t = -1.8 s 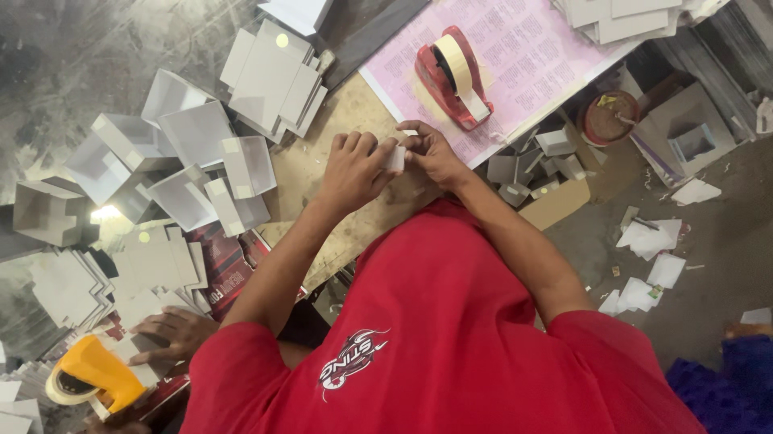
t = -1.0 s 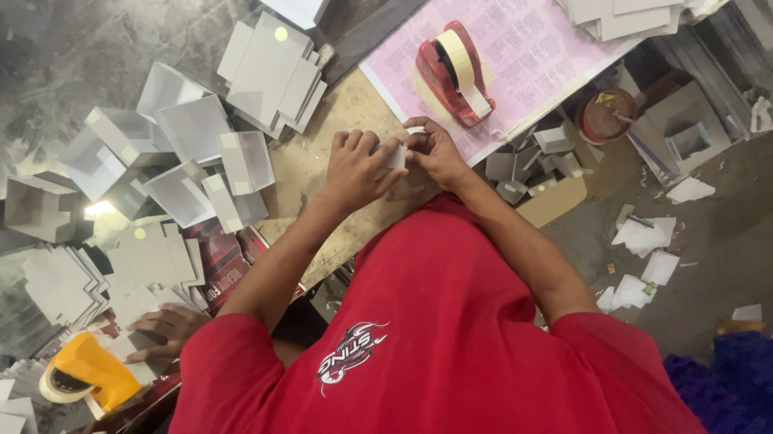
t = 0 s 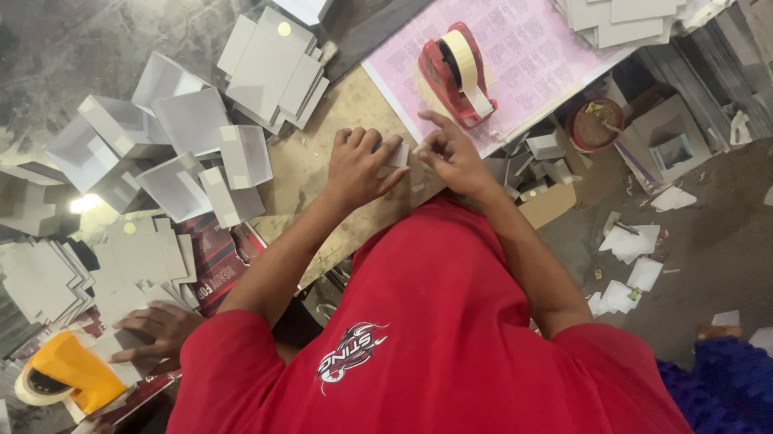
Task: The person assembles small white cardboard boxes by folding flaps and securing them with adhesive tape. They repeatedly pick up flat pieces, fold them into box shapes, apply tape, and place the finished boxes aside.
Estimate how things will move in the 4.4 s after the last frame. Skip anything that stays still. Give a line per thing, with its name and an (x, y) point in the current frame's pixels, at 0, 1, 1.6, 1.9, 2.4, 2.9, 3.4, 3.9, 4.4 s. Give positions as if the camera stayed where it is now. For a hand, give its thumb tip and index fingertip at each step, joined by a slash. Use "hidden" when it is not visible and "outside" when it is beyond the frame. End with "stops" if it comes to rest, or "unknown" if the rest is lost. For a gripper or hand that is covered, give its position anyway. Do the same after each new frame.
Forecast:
small white cardboard box: (399, 156) (399, 155) (472, 200) (551, 173) (525, 183) stops
white cardboard box blank with flaps: (269, 66) (269, 66) (269, 66) (277, 65) (273, 52) (352, 86) (399, 144) (441, 174) (403, 162)
left hand: (406, 169)/(397, 139) (407, 169)/(396, 136) (358, 131)/(346, 102) (313, 67)/(258, 4) (314, 41)/outside (347, 79)/(309, 39) (358, 124)/(367, 129) (390, 147)/(421, 155) (382, 138)/(396, 145)
right hand: (422, 152)/(423, 121) (406, 149)/(398, 144) (498, 222)/(500, 216) (535, 201)/(550, 175) (485, 211)/(494, 185) (434, 178)/(453, 131) (450, 124)/(447, 129) (509, 130)/(454, 119) (415, 193)/(416, 143)

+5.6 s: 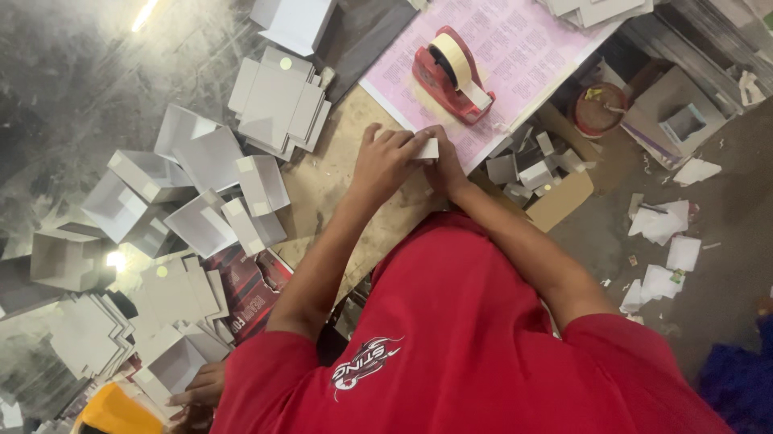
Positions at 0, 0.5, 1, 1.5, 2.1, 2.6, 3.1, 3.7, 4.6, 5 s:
left hand: (421, 159)/(426, 130) (426, 166)/(427, 132) (428, 164)/(426, 132) (429, 164)/(426, 132) (433, 165)/(427, 133) (430, 164)/(426, 132) (430, 164)/(426, 131) (429, 166)/(428, 133) (429, 168)/(423, 136) (431, 182)/(420, 162)
right hand: (411, 144)/(420, 130) (417, 165)/(427, 117) (472, 92)/(472, 99) (480, 104)/(480, 99) (513, 126)/(535, 75) (480, 99)/(509, 48) (551, 121)/(585, 73) (433, 151)/(443, 88) (431, 155)/(442, 121) (432, 137)/(439, 100)

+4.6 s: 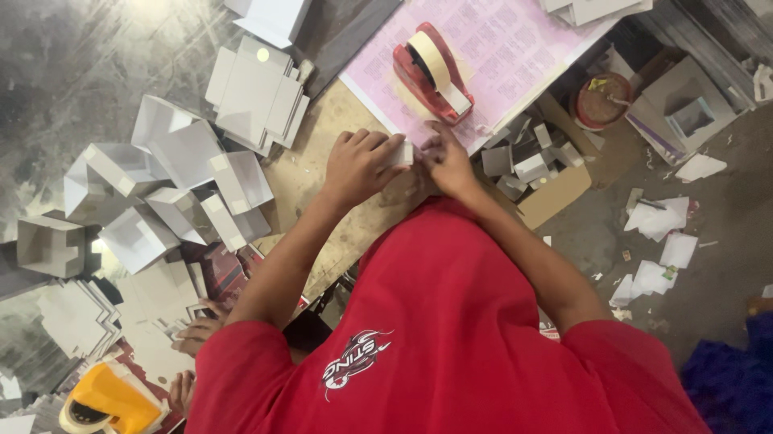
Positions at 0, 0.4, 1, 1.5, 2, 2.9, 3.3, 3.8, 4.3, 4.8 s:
white cardboard box blank with flaps: (401, 156) (388, 138) (389, 163) (393, 160) stops
left hand: (405, 169)/(399, 136) (405, 184)/(392, 165) (392, 182)/(384, 148) (399, 176)/(390, 142) (398, 174)/(396, 144) (401, 173)/(399, 145) (402, 174)/(398, 144) (398, 172)/(397, 142) (401, 178)/(393, 144) (406, 175)/(396, 140)
right hand: (414, 151)/(425, 117) (410, 136)/(421, 96) (402, 165)/(390, 128) (399, 161)/(390, 131) (398, 163)/(392, 132) (415, 158)/(408, 133) (401, 159)/(400, 123) (391, 172)/(394, 154) (401, 163)/(393, 147) (417, 146)/(421, 132)

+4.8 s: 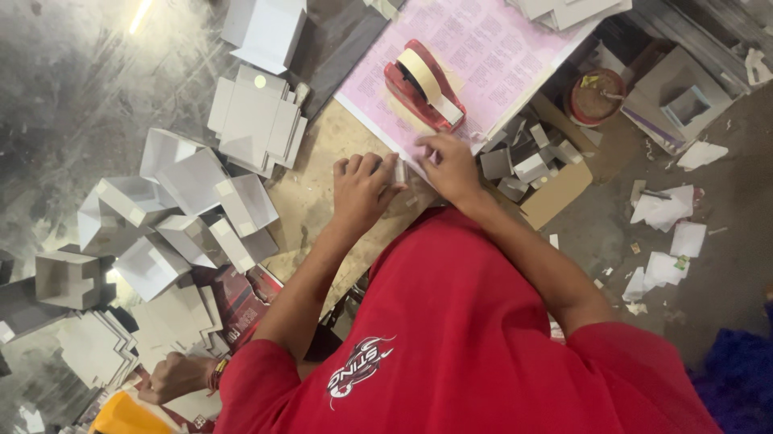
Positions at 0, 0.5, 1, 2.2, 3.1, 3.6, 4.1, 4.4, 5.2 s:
white cardboard box blank with flaps: (399, 172) (398, 173) (396, 172) (400, 167) (400, 167) (396, 160) (379, 160) (395, 166) (389, 162)
left hand: (406, 186)/(394, 153) (406, 185)/(394, 153) (404, 184)/(394, 151) (407, 179)/(394, 148) (406, 179)/(395, 147) (403, 171)/(389, 146) (377, 137)/(374, 137) (364, 153)/(373, 148) (384, 178)/(380, 148)
right hand: (416, 157)/(418, 143) (444, 101)/(442, 112) (473, 122)/(466, 122) (476, 100)/(490, 56) (465, 128)/(480, 93) (473, 110)/(478, 92) (467, 172)/(497, 123) (406, 187)/(416, 130) (383, 170)/(377, 132)

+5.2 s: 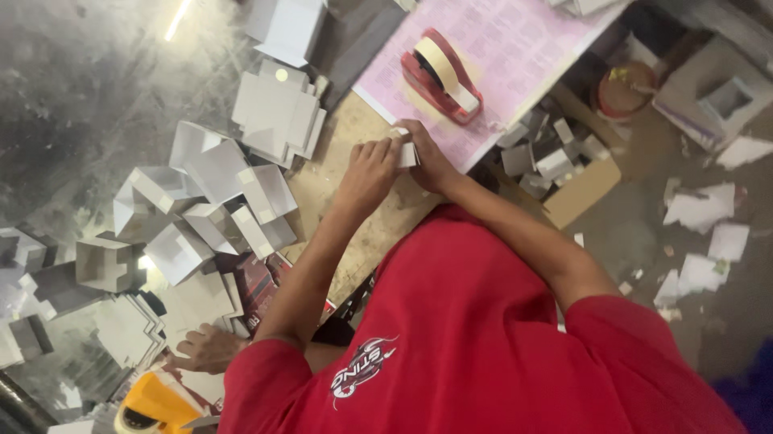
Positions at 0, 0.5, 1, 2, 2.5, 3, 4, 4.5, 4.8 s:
white cardboard box blank with flaps: (406, 153) (405, 155) (405, 154) (409, 159) (409, 158) (408, 157) (406, 167) (384, 149) (397, 164)
left hand: (401, 169)/(397, 138) (411, 172)/(399, 137) (413, 169)/(400, 136) (413, 169)/(402, 139) (414, 170)/(404, 139) (412, 170)/(403, 138) (402, 166)/(391, 137) (408, 191)/(392, 170) (400, 183)/(394, 147)
right hand: (400, 162)/(395, 123) (393, 156)/(398, 122) (391, 157)/(399, 120) (446, 148)/(468, 110) (423, 147)/(433, 98) (411, 153)/(414, 115) (419, 159)/(430, 134) (403, 152)/(401, 116) (413, 169)/(398, 146)

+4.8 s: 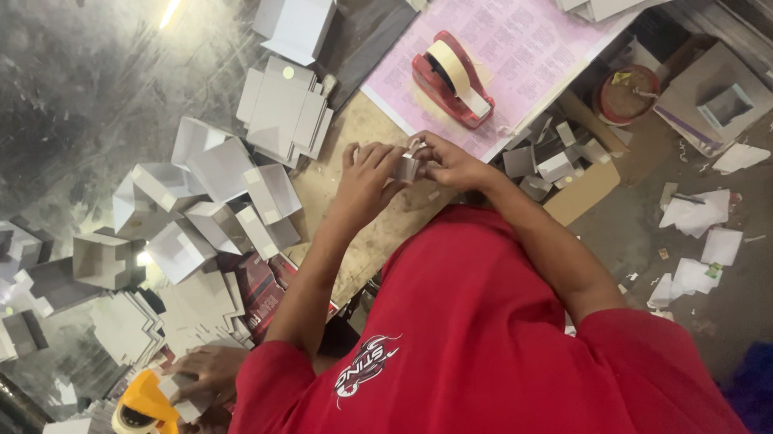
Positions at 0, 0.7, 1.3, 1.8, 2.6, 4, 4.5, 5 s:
white cardboard box blank with flaps: (405, 166) (410, 168) (386, 139) (400, 143) (407, 139) (411, 158) stops
left hand: (408, 185)/(403, 150) (417, 184)/(411, 152) (404, 166)/(402, 158) (422, 178)/(415, 173) (376, 139)/(373, 132) (408, 175)/(413, 132) (405, 174)/(412, 141) (407, 172)/(413, 140)
right hand: (420, 171)/(405, 147) (418, 169)/(415, 143) (412, 152)/(433, 122) (413, 158)/(436, 112) (420, 158)/(430, 118) (417, 176)/(423, 147) (416, 175)/(421, 145) (428, 153)/(424, 143)

